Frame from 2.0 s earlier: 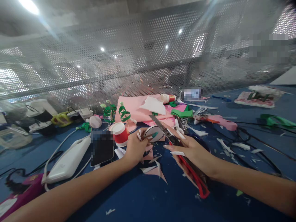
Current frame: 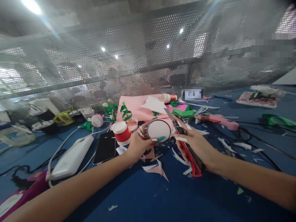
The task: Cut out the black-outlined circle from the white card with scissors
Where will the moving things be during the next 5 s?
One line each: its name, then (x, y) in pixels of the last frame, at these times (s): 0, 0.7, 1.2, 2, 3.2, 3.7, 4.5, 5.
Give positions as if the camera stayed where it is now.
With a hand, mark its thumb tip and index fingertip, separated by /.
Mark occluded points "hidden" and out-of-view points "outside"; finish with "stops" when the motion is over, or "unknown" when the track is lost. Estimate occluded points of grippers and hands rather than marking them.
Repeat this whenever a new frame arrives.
white card circle with black outline: (159, 131) (161, 138) (161, 135) (155, 131) (156, 132) (157, 134) (157, 135) (154, 132)
red-handled scissors: (184, 141) (183, 138) (183, 139) (181, 148) (183, 150) stops
left hand: (159, 140)/(153, 121) (159, 137)/(157, 126) (161, 140)/(161, 128) (157, 138)/(152, 128) (156, 140)/(157, 130) (156, 142)/(158, 132) (155, 141)/(158, 133) (154, 140)/(156, 131)
right hand: (173, 135)/(169, 127) (171, 136)/(173, 122) (171, 136)/(175, 120) (167, 141)/(172, 122) (168, 144)/(165, 129) (169, 144)/(164, 129) (168, 144)/(164, 129) (167, 145)/(161, 136)

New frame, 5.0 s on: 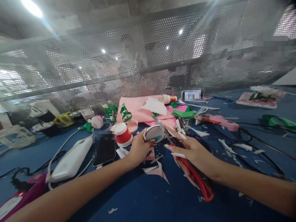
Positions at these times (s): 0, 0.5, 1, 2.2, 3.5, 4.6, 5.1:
right hand: (167, 147)/(162, 138) (167, 147)/(164, 129) (168, 144)/(167, 127) (168, 147)/(166, 129) (168, 148)/(165, 132) (168, 151)/(168, 127) (169, 146)/(170, 126)

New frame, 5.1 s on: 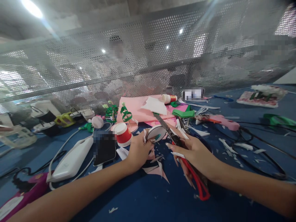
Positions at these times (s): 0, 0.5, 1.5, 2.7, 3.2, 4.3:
red-handled scissors: (182, 151) (182, 156) (182, 154) (181, 158) (180, 159) (183, 157)
right hand: (169, 145)/(170, 126) (168, 149)/(168, 127) (168, 147)/(165, 131) (168, 152)/(166, 129) (168, 155)/(162, 138) (168, 148)/(169, 128)

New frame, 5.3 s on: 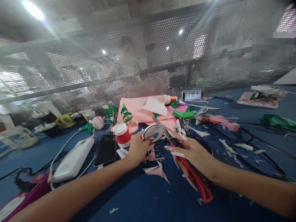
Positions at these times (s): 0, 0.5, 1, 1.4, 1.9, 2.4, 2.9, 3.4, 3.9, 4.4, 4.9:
left hand: (151, 138)/(155, 137) (150, 139)/(154, 137) (151, 142)/(157, 138) (152, 141)/(155, 141) (157, 137)/(156, 134) (155, 140)/(157, 136) (157, 138)/(156, 137) (153, 133)/(149, 126) (152, 139)/(150, 129) (151, 141)/(153, 134) (149, 142)/(155, 137)
right hand: (168, 147)/(168, 129) (168, 150)/(170, 127) (167, 150)/(166, 129) (166, 153)/(162, 132) (169, 145)/(165, 131) (169, 148)/(164, 132) (167, 149)/(161, 136) (168, 149)/(167, 130) (167, 148)/(169, 128) (167, 149)/(166, 131) (168, 147)/(169, 127)

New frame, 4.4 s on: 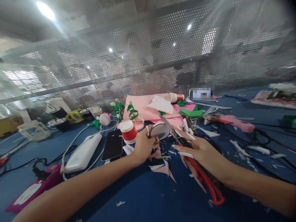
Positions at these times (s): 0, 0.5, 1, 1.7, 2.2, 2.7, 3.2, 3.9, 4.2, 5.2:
left hand: (157, 138)/(159, 131) (156, 139)/(162, 135) (159, 139)/(162, 139) (158, 142)/(164, 139) (159, 139)/(164, 138) (159, 138)/(162, 141) (159, 139)/(163, 141) (158, 137)/(161, 136) (160, 138)/(162, 133) (155, 133)/(159, 129)

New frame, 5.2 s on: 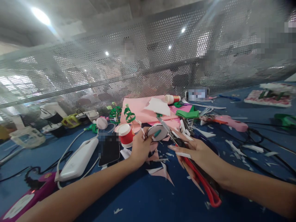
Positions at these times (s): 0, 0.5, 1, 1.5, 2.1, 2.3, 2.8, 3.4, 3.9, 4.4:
white card circle with black outline: (157, 133) (160, 136) (159, 136) (159, 136) (160, 136) (161, 138) (160, 139) (159, 134) (158, 132) (158, 132)
left hand: (152, 136)/(156, 132) (158, 140)/(161, 136) (156, 140)/(160, 136) (157, 140)/(161, 136) (157, 140)/(161, 136) (158, 141)/(162, 138) (157, 143)/(163, 140) (159, 137)/(157, 134) (157, 136)/(154, 134) (157, 136)/(154, 134)

